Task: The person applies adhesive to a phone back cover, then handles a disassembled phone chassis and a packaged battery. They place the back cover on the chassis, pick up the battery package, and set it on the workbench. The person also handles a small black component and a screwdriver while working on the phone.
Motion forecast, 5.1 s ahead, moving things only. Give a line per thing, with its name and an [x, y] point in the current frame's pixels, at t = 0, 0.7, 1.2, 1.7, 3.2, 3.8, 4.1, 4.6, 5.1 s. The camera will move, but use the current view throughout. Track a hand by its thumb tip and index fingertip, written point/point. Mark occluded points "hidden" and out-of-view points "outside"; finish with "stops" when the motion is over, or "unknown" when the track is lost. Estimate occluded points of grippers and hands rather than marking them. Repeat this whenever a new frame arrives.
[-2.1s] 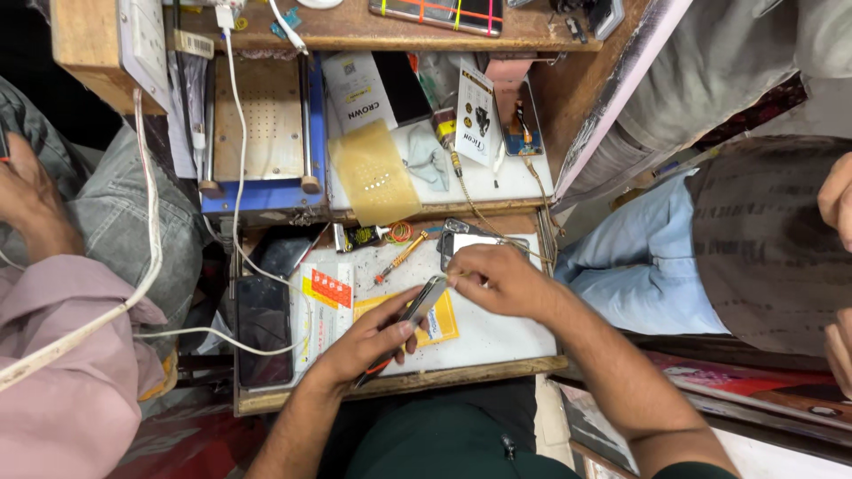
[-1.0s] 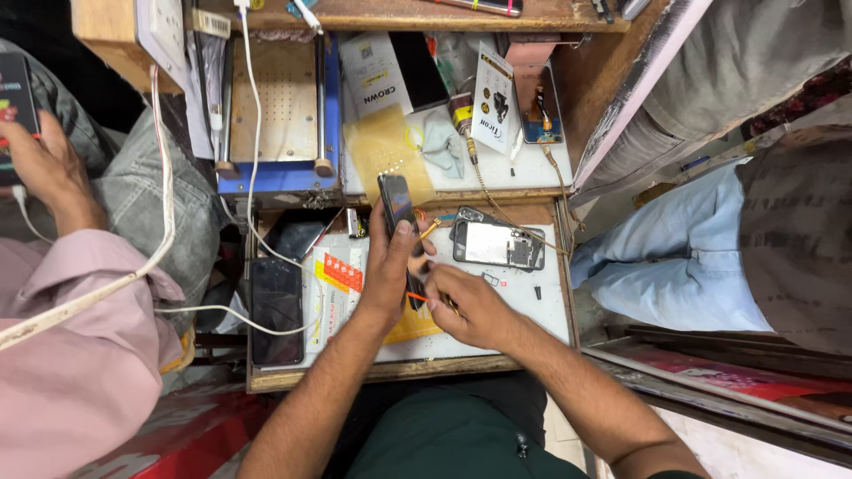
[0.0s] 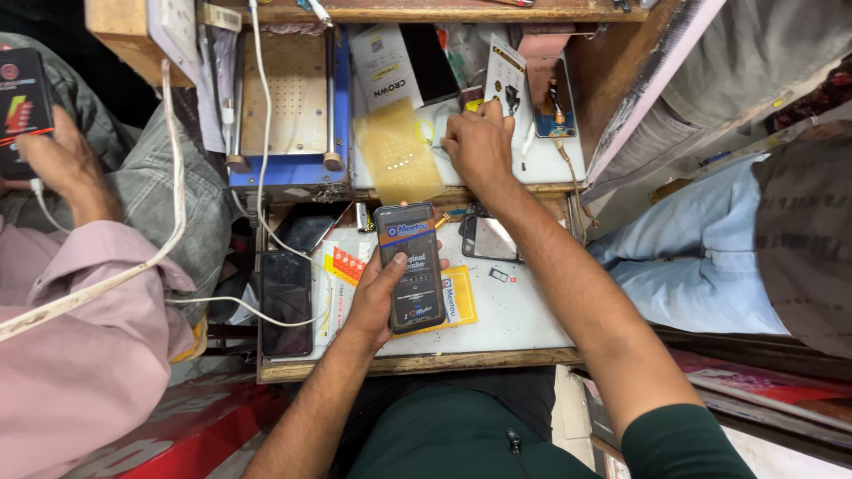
phone chassis: [410, 267] [417, 266] [439, 267] [430, 278] [439, 300] [440, 309] [440, 308] [447, 286] [445, 281]
replacement phone screen with yellow backing: [410, 267] [417, 266] [442, 267] [431, 278] [440, 300] [442, 309] [441, 308] [449, 286] [446, 281]
left hand: [405, 256]/[417, 232] [415, 255]/[409, 227] [440, 264]/[407, 212] [435, 280]/[414, 239] [438, 279]/[424, 250] [443, 284]/[425, 264] [438, 287]/[422, 264] [445, 279]/[432, 251] [436, 274]/[421, 252]
right hand: [438, 137]/[446, 137] [448, 172]/[439, 160] [469, 283]/[442, 262] [457, 299]/[436, 279] [465, 298]/[440, 286] [465, 307]/[439, 291] [466, 309]/[438, 295] [468, 298]/[448, 279] [464, 291]/[448, 273]

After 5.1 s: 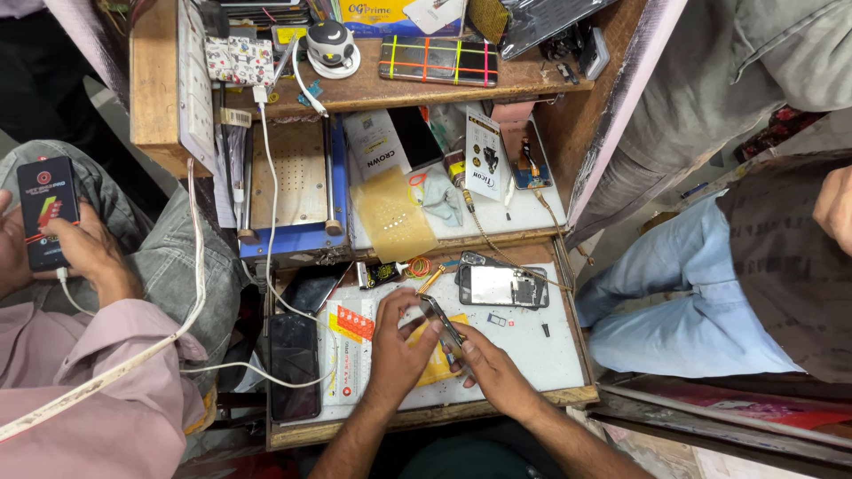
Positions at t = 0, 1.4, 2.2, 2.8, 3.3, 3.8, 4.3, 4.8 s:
phone chassis: [446, 333] [450, 339] [449, 312] [457, 328] [460, 327] [448, 389] [363, 372] [438, 369]
replacement phone screen with yellow backing: [447, 333] [450, 339] [450, 312] [457, 328] [460, 327] [448, 389] [363, 372] [438, 369]
yellow printed card: [435, 361] [435, 361] [435, 361] [435, 361] [435, 361] [435, 361] [432, 348] [437, 339]
left hand: [436, 326]/[421, 306] [425, 317]/[420, 298] [451, 326]/[431, 293] [450, 327]/[434, 302] [447, 323]/[422, 305] [416, 387]/[418, 380] [324, 382]/[330, 386] [413, 376]/[419, 380]
right hand: [465, 341]/[449, 324] [476, 342]/[453, 329] [476, 342]/[466, 314] [484, 341]/[462, 322] [484, 339]/[461, 321] [472, 362]/[437, 400] [452, 393]/[431, 328] [455, 404]/[440, 344]

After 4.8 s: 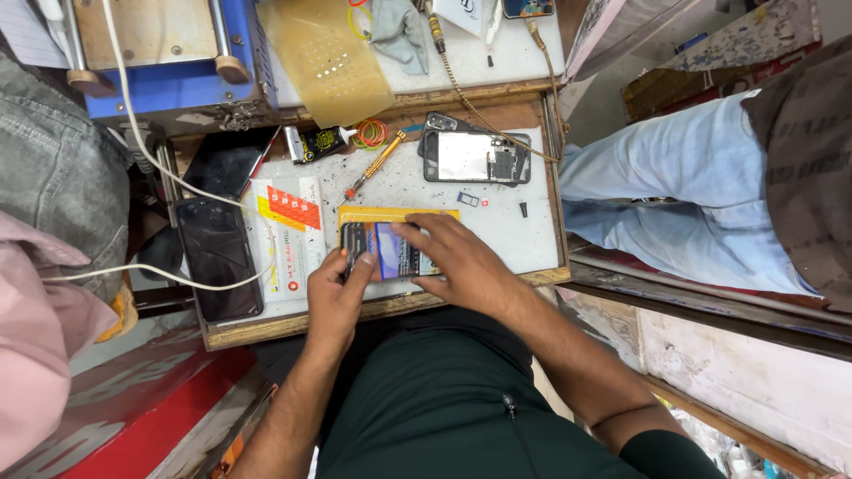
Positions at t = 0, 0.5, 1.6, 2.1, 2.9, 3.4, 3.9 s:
phone chassis: [397, 250] [399, 244] [411, 253] [408, 246] [315, 264] [289, 275] [310, 271]
replacement phone screen with yellow backing: [397, 250] [467, 243] [415, 251] [463, 257] [432, 245] [400, 250] [417, 251]
left hand: [368, 258]/[376, 261] [370, 269]/[345, 222] [384, 277]/[392, 224] [387, 280]/[399, 223] [309, 300]/[309, 251] [283, 315]/[283, 264] [298, 311]/[300, 260]
right hand: [416, 286]/[398, 223] [453, 282]/[480, 193] [423, 290]/[428, 211] [453, 289]/[485, 206] [441, 284]/[450, 201] [437, 262]/[433, 203] [443, 279]/[400, 224]

